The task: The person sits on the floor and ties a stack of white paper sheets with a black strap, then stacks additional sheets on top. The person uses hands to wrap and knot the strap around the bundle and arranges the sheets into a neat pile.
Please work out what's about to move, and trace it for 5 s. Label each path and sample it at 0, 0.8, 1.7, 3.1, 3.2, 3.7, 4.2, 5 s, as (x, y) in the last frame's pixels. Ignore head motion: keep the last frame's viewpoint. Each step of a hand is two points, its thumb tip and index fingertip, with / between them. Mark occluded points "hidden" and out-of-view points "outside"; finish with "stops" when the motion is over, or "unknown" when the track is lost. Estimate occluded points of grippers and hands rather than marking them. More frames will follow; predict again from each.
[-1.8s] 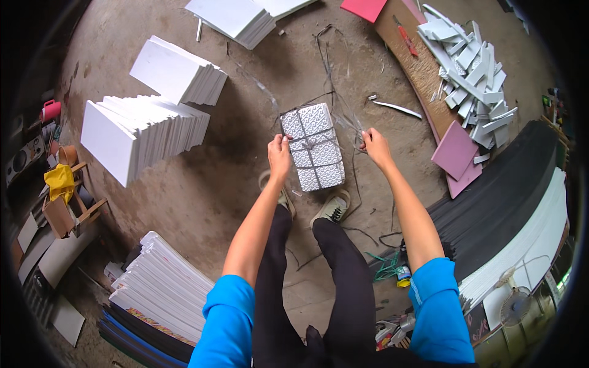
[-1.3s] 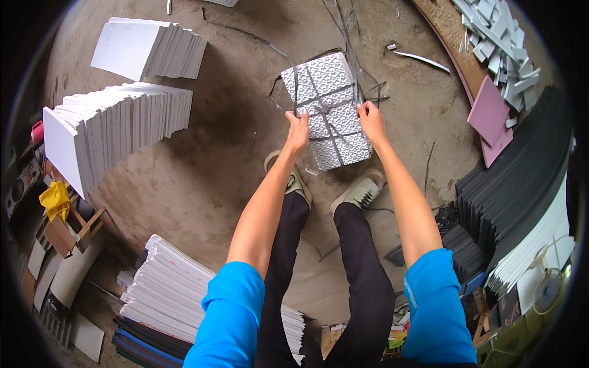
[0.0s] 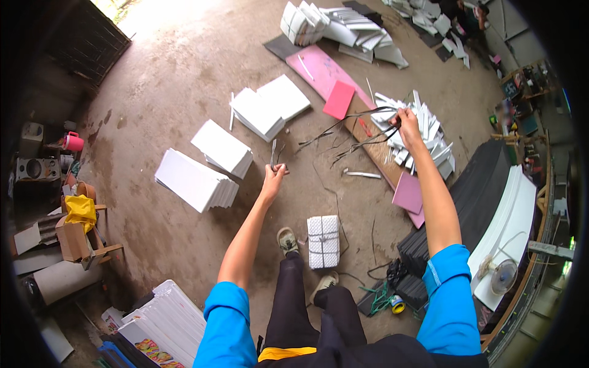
black strap: (354, 124) outside (437, 9) (308, 133) (307, 134) (302, 135) (314, 122) (326, 148)
left hand: (283, 165)/(280, 168) (371, 29)/(320, 5) (397, 12)/outside (289, 130)/(292, 131) (287, 134)/(290, 135) (271, 146)/(273, 144) (250, 137)/(245, 140) (313, 137)/(313, 138)

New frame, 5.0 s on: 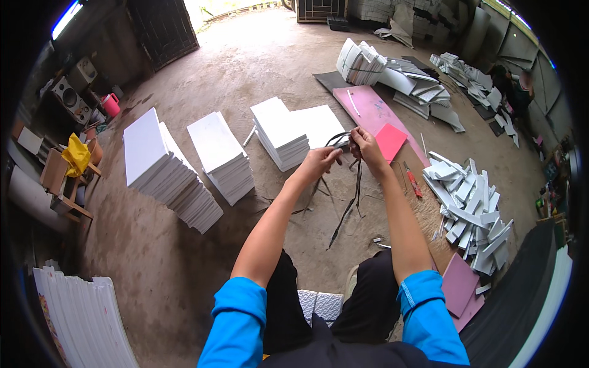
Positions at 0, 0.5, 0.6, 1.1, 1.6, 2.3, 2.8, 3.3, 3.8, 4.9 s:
black strap: (354, 175) (331, 146) (345, 139) (345, 159) (333, 149) (356, 156) (357, 157) (354, 146) (365, 149) (347, 157)
left hand: (338, 149)/(337, 155) (264, 130)/(258, 135) (269, 138)/(254, 132) (338, 149)/(328, 151) (288, 125)/(288, 132) (352, 158)/(346, 155) (337, 139)/(336, 140) (360, 156)/(355, 145) (329, 157)/(324, 153) (350, 151)/(341, 147)
right hand: (352, 131)/(349, 137) (395, 150)/(393, 156) (391, 145)/(392, 150) (351, 147)/(350, 154) (378, 155)/(379, 162) (364, 142)/(365, 145) (387, 131)/(383, 131) (377, 124)/(372, 118) (425, 126)/(423, 121) (349, 161)/(348, 151)

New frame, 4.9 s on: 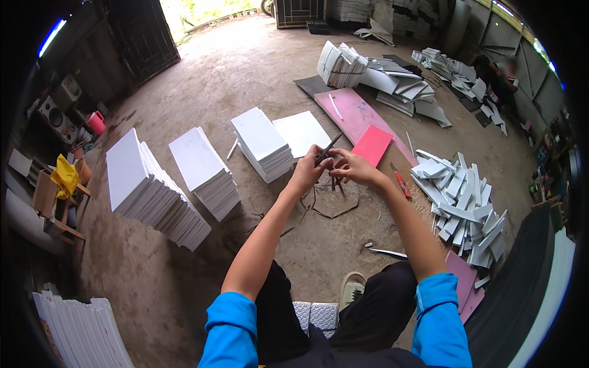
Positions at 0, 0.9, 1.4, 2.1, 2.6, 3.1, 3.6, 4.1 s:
black strap: (329, 166) (332, 161) (323, 172) (353, 160) (338, 162) (343, 166) (340, 164) (347, 164)
left hand: (331, 160)/(322, 156) (322, 156)/(318, 162) (318, 152)/(320, 156) (305, 163)/(305, 171) (281, 153)/(279, 150) (335, 167)/(329, 174) (282, 174)/(272, 168) (348, 165)/(341, 176)
right hand: (330, 170)/(330, 159) (372, 147)/(371, 147) (355, 158)/(348, 169) (439, 148)/(441, 149) (432, 151)/(431, 159) (395, 144)/(392, 152) (434, 137)/(431, 150) (381, 122)/(381, 140)

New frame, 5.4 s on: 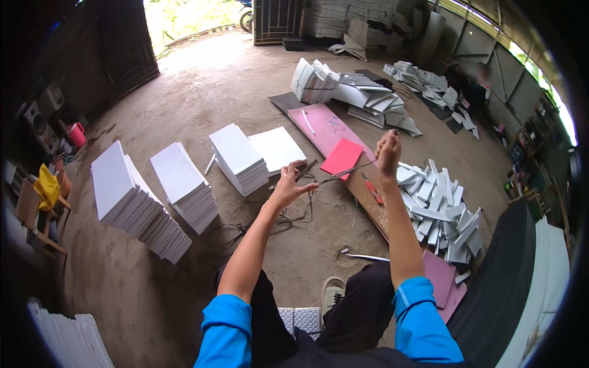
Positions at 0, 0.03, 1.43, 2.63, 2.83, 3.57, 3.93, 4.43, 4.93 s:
black strap: (315, 187) (315, 185) (305, 198) (297, 190) (297, 190) (300, 195) (292, 202) (295, 194) (295, 193)
left hand: (314, 185)/(307, 170) (310, 178)/(301, 166) (316, 162)/(316, 158) (303, 155)/(301, 159) (303, 154)/(301, 157) (305, 162)/(308, 153) (300, 153)/(301, 154) (301, 151)/(303, 148) (299, 153)/(300, 152)
right hand: (389, 129)/(382, 141) (392, 130)/(385, 141) (317, 151)/(309, 157) (324, 157)/(327, 154) (329, 152)/(332, 151) (312, 158)/(314, 159) (313, 149)/(311, 145) (307, 156)/(303, 142) (306, 158)/(303, 147)

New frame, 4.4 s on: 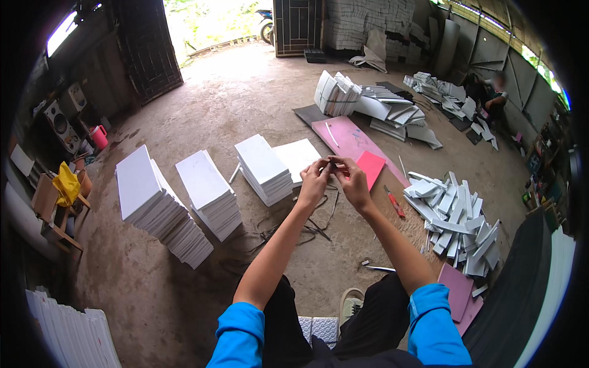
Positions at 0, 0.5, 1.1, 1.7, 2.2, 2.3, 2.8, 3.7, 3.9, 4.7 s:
left hand: (329, 166)/(331, 163) (327, 167)/(328, 167) (323, 164)/(330, 163) (323, 165)/(329, 167) (329, 165)/(330, 164) (331, 167)/(331, 163) (330, 168)/(328, 166) (333, 174)/(337, 177) (343, 174)/(339, 174) (337, 170)/(335, 168)
right hand: (335, 170)/(332, 157) (333, 173)/(331, 162) (332, 172)/(338, 153) (331, 172)/(338, 161) (339, 168)/(340, 159) (339, 167)/(338, 158) (336, 171)/(332, 164) (341, 173)/(338, 168) stops

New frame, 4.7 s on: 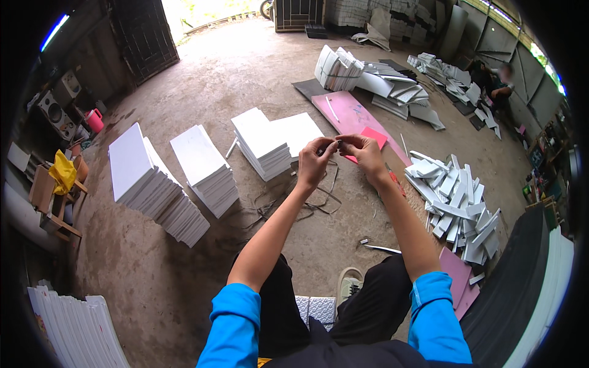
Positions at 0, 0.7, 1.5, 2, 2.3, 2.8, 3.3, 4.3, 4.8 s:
black strap: (320, 189) (318, 186) (318, 179) (310, 195) (300, 200) (298, 199) (299, 190) (303, 201) (326, 191)
left hand: (336, 144)/(334, 142) (332, 143)/(336, 143) (328, 144)/(328, 144) (328, 145)/(319, 143) (309, 151)/(300, 144) (299, 152)/(299, 146) (313, 153)/(304, 150) (265, 165)/(264, 167) (334, 165)/(329, 162)
right hand: (342, 142)/(340, 138) (341, 141)/(339, 140) (350, 139)/(350, 141) (330, 159)/(331, 152) (314, 166)/(319, 167) (307, 177)/(315, 183) (346, 144)/(347, 152) (392, 136)/(388, 144) (341, 180)/(345, 154)

